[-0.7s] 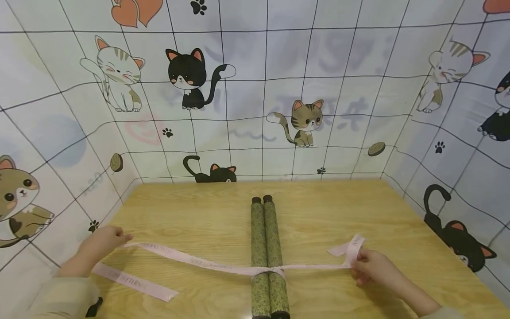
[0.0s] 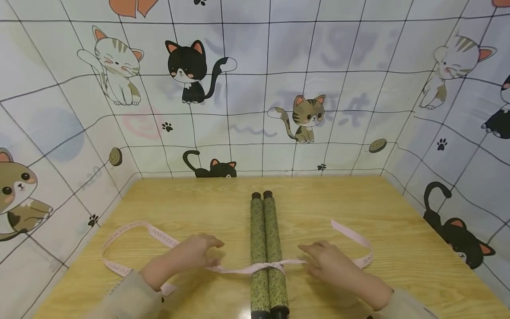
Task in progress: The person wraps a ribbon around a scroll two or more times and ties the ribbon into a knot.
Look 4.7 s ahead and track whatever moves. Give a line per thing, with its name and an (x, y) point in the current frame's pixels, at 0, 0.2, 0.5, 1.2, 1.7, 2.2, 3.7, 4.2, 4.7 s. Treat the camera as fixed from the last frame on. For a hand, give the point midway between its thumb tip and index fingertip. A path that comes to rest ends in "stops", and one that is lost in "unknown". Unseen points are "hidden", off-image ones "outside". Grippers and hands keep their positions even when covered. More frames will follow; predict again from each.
left hand: (222, 253) (240, 267) (240, 269) (234, 257) (241, 250) (229, 245) (234, 196) (240, 197) (236, 199)
right hand: (307, 258) (300, 259) (301, 262) (310, 271) (311, 261) (312, 261) (314, 266) (323, 262) (340, 253)

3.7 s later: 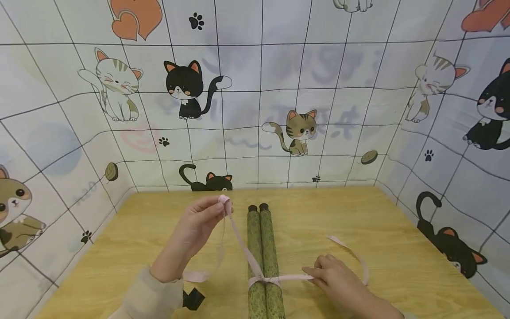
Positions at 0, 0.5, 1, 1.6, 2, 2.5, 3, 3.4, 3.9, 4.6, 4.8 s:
pink printed ribbon: (261, 278) (261, 279) (260, 279) (260, 280) (259, 279) (255, 277) (252, 276) (250, 277) (254, 276) stops
left hand: (229, 205) (235, 206) (231, 209) (234, 213) (235, 214) (233, 215) (234, 212) (238, 210) (234, 263) (220, 253) (213, 255)
right hand: (310, 276) (319, 272) (336, 263) (350, 224) (309, 192) (245, 217) (243, 217) (242, 212) (249, 210) (254, 215) (254, 212)

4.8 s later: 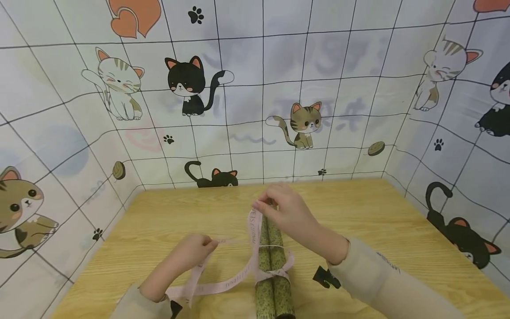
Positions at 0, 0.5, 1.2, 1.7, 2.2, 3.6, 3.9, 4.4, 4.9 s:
pink printed ribbon: (261, 274) (258, 273) (262, 258) (263, 274) (261, 274) (268, 267) (272, 265) (274, 261) (272, 265)
left hand: (220, 251) (243, 280) (293, 275) (261, 222) (255, 231) (252, 230) (252, 229) (251, 229) (242, 226)
right hand: (258, 209) (258, 203) (260, 216) (260, 219) (274, 272) (339, 271) (346, 256) (345, 244) (309, 266)

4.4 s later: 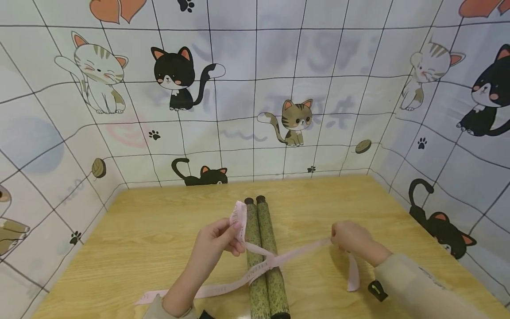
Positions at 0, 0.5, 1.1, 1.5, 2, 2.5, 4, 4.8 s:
pink printed ribbon: (269, 261) (267, 265) (264, 266) (263, 267) (276, 269) (280, 272) (272, 260) (272, 258)
left hand: (246, 229) (236, 225) (210, 244) (210, 254) (273, 263) (278, 275) (269, 253) (273, 253)
right hand: (336, 241) (303, 263) (294, 279) (295, 279) (293, 269) (277, 259) (275, 263) (275, 248)

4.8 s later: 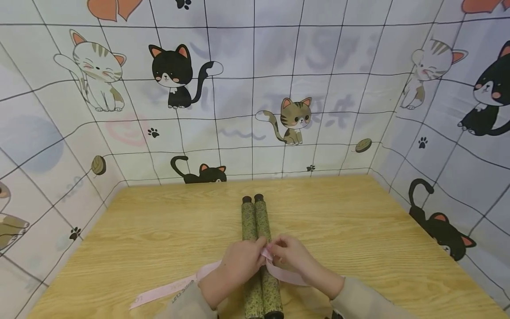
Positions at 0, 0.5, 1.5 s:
right hand: (270, 247) (274, 240) (277, 238)

